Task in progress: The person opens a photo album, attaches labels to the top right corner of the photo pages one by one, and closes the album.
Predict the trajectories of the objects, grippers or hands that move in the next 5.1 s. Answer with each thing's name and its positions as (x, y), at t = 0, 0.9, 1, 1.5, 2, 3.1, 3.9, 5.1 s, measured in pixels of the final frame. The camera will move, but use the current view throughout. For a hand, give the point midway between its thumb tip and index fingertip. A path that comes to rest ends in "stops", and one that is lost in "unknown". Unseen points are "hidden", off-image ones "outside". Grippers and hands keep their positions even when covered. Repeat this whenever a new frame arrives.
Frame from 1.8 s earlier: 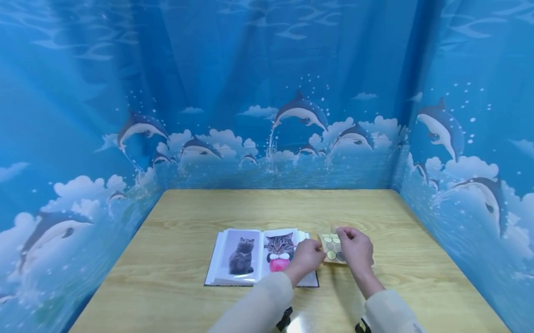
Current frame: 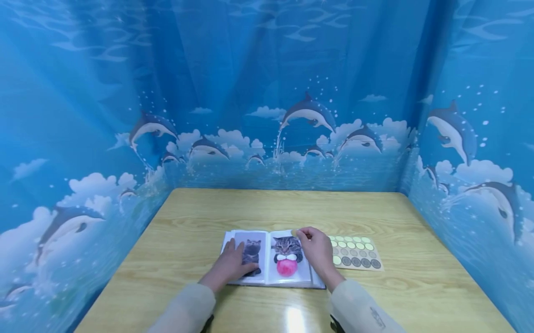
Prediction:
round gold sticker: (295, 232) (284, 229) (283, 229) (281, 234) (280, 237) hidden hidden hidden
left hand: (249, 255) (264, 261) stops
right hand: (297, 233) (285, 228) (285, 229) (281, 234) (279, 236) (272, 247) stops

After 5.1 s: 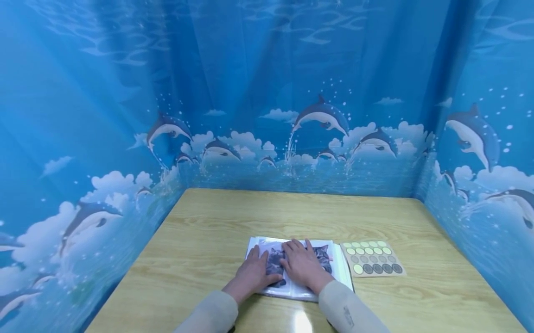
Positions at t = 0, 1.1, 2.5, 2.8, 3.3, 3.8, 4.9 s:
left hand: (273, 265) (273, 265) (273, 265) (274, 265) (267, 262) (266, 256) (311, 243)
right hand: (280, 253) (281, 256) (279, 256) (283, 257) (295, 255) unknown

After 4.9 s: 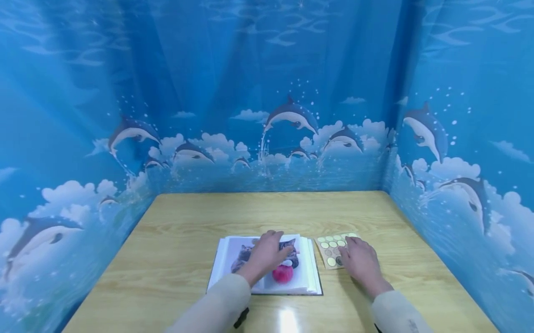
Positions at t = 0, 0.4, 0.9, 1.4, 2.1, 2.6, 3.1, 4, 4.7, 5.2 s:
sheet of round stickers: (341, 250) (341, 250) (341, 250) (342, 250) (342, 248) (336, 228) (334, 226) (327, 234) (317, 230) (313, 229)
round gold sticker: (340, 261) (340, 261) (340, 261) (340, 261) (339, 256) (328, 236) (324, 233) (320, 235) stops
left hand: (286, 241) (308, 241) (320, 246) (323, 258) (323, 253) (316, 230) (317, 234) (315, 240) (314, 239) (312, 237)
right hand: (343, 243) (363, 243) (372, 247) (369, 249) (368, 246) (364, 231) (361, 230) (351, 231) (318, 239) (316, 240)

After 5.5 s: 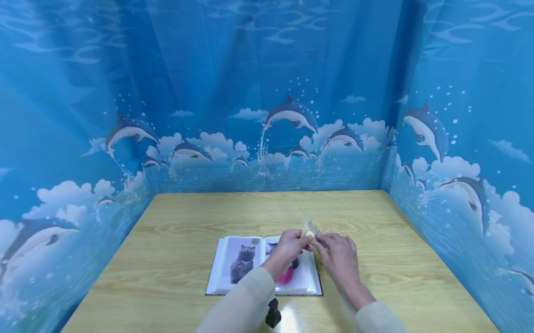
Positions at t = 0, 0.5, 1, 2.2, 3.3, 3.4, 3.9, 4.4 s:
sheet of round stickers: (311, 229) (309, 227) (308, 227) (323, 237) (347, 253) stops
round gold sticker: hidden hidden hidden (329, 245) (330, 236) (329, 236) (321, 238) (315, 239)
left hand: (313, 239) (314, 240) (314, 240) (311, 244) (310, 248) (307, 248) (290, 252) (285, 262)
right hand: (315, 241) (316, 241) (317, 241) (332, 236) (334, 235) (332, 236) (325, 237) (318, 237)

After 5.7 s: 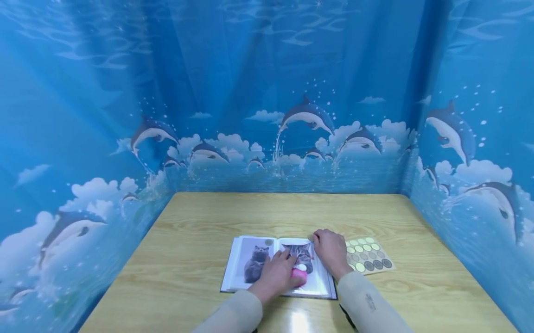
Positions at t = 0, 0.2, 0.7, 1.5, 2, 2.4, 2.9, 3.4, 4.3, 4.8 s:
right hand: (313, 236) (312, 236) (308, 239) (303, 248) (301, 251) stops

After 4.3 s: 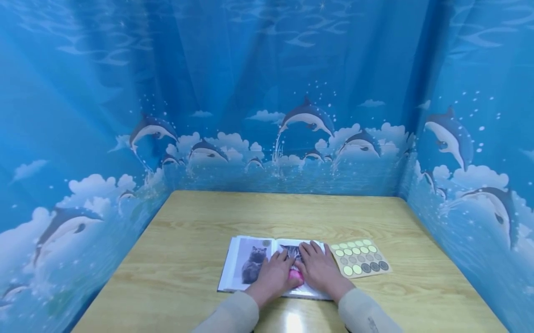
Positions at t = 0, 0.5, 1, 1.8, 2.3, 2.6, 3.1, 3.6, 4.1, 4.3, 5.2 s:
left hand: (297, 270) (298, 270) (297, 270) (297, 270) (297, 269) (298, 270) (297, 270) (297, 270) (297, 269) (297, 269) (298, 282)
right hand: (297, 255) (297, 253) (297, 255) (300, 254) (298, 251) (296, 251) (298, 253) (305, 254) (318, 255) (318, 257) (317, 261)

